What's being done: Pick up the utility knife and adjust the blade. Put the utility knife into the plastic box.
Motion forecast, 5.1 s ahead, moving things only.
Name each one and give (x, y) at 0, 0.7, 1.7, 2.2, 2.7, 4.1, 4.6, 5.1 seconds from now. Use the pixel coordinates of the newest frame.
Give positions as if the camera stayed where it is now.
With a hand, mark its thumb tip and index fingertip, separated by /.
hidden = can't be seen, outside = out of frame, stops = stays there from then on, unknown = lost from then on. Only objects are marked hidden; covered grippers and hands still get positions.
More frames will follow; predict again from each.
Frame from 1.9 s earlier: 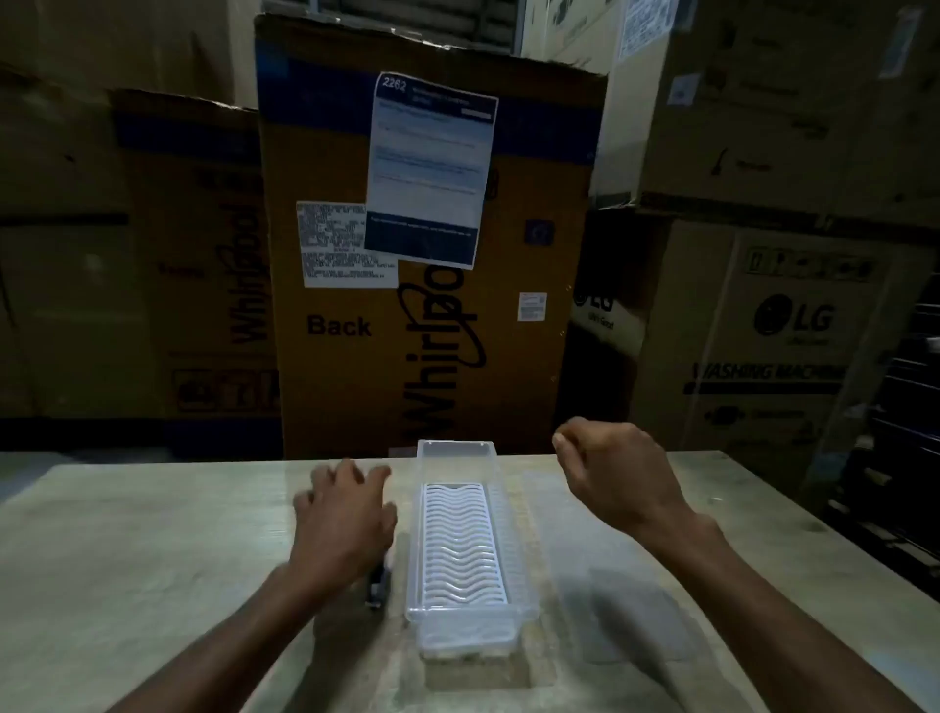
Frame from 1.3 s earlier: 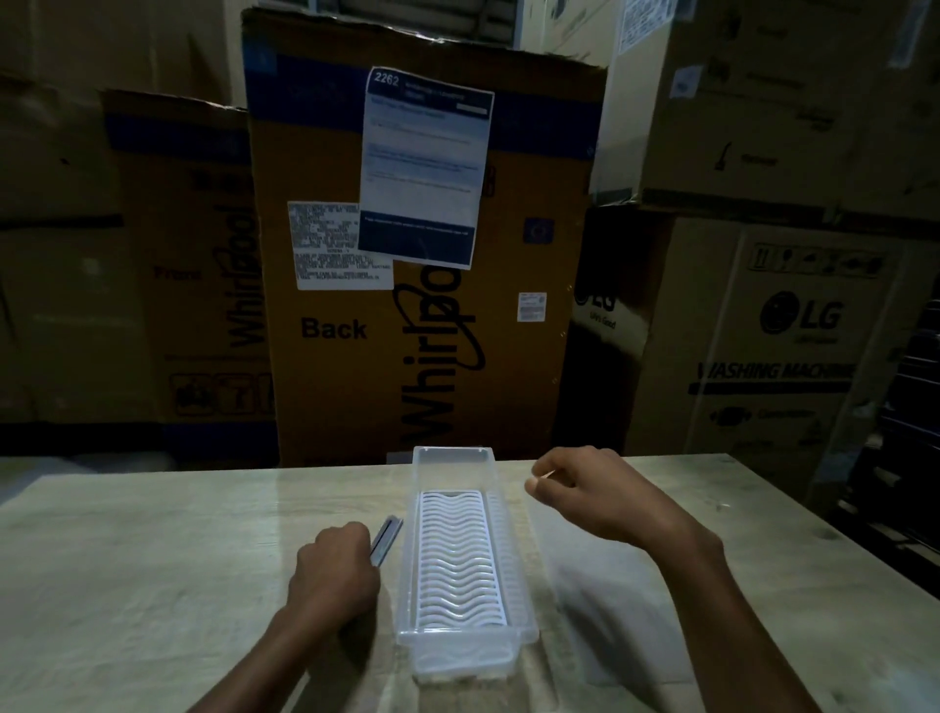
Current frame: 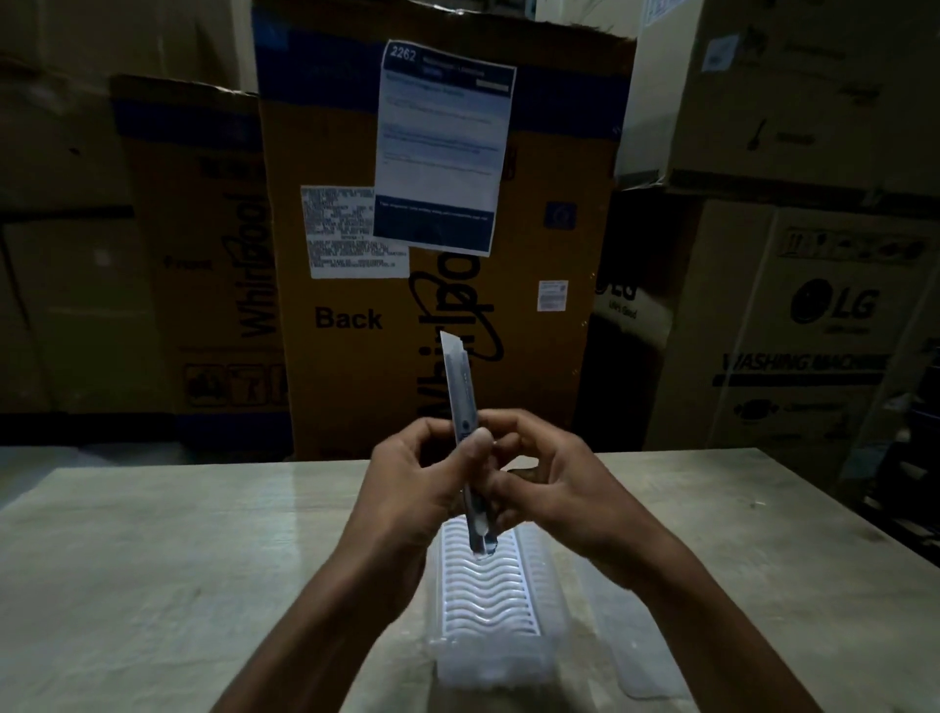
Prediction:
grey and black utility knife: (468, 441) (488, 457) (529, 454) (530, 453) (516, 450) (444, 477) (479, 517) (471, 568)
left hand: (482, 433)/(487, 430) (483, 441)/(510, 456) (506, 453)/(531, 489) (509, 455)/(534, 489) (497, 445)/(536, 478) (456, 451)/(470, 444) (458, 445)/(412, 394) (463, 454)/(433, 409)
right hand: (474, 471)/(462, 419) (496, 473)/(487, 427) (546, 431)/(551, 356) (550, 428)/(555, 354) (523, 448)/(529, 368) (451, 519)/(447, 473) (465, 530)/(477, 521) (457, 573)/(470, 555)

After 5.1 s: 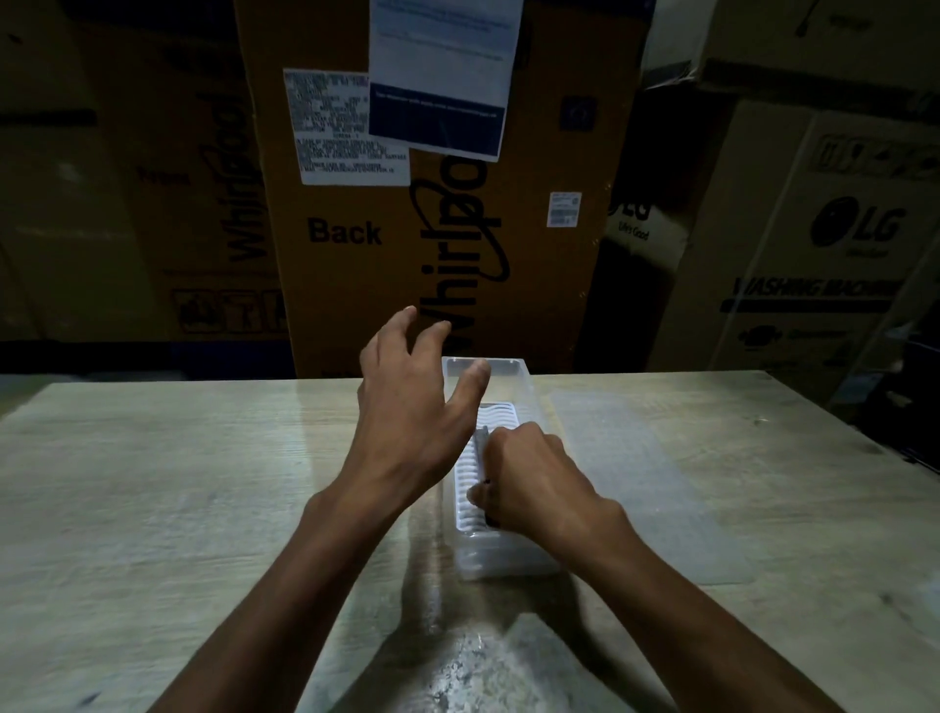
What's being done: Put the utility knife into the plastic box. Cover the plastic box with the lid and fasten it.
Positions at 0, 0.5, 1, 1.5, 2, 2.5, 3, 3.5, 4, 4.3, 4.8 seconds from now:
translucent plastic lid: (640, 473) (640, 473) (632, 478) (599, 426) (508, 441) stops
left hand: (480, 358)/(446, 314) (476, 373)/(452, 337) (478, 379)/(463, 352) (455, 401)/(445, 397) (475, 432)/(450, 415) (465, 426)/(444, 400) (461, 429)/(449, 395) (467, 430)/(456, 403) (467, 436)/(461, 406) (468, 433)/(460, 400) (468, 433)/(458, 396)
right hand: (470, 478)/(482, 462) (593, 417)/(603, 427) (578, 488)/(596, 444) (543, 388)/(567, 363) (516, 418)/(534, 400) (514, 441)/(529, 400) (511, 437)/(526, 400) (517, 417)/(528, 403) (487, 392)/(510, 369) stops

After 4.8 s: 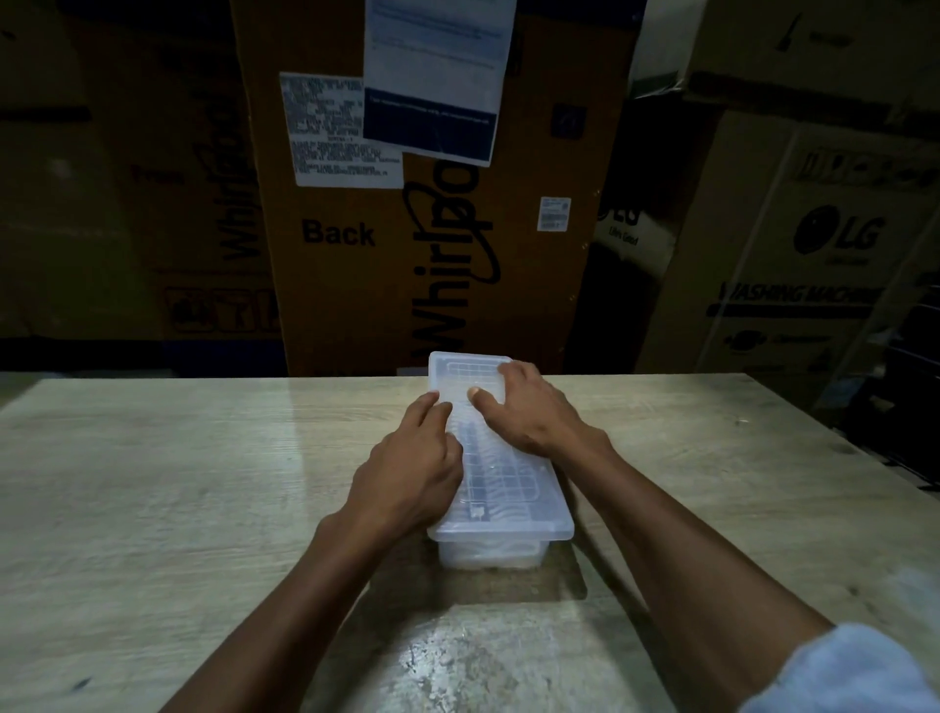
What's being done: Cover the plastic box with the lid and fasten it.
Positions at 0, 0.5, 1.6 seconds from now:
left hand: (455, 430)/(447, 395) (462, 394)/(440, 361) (498, 443)/(453, 410)

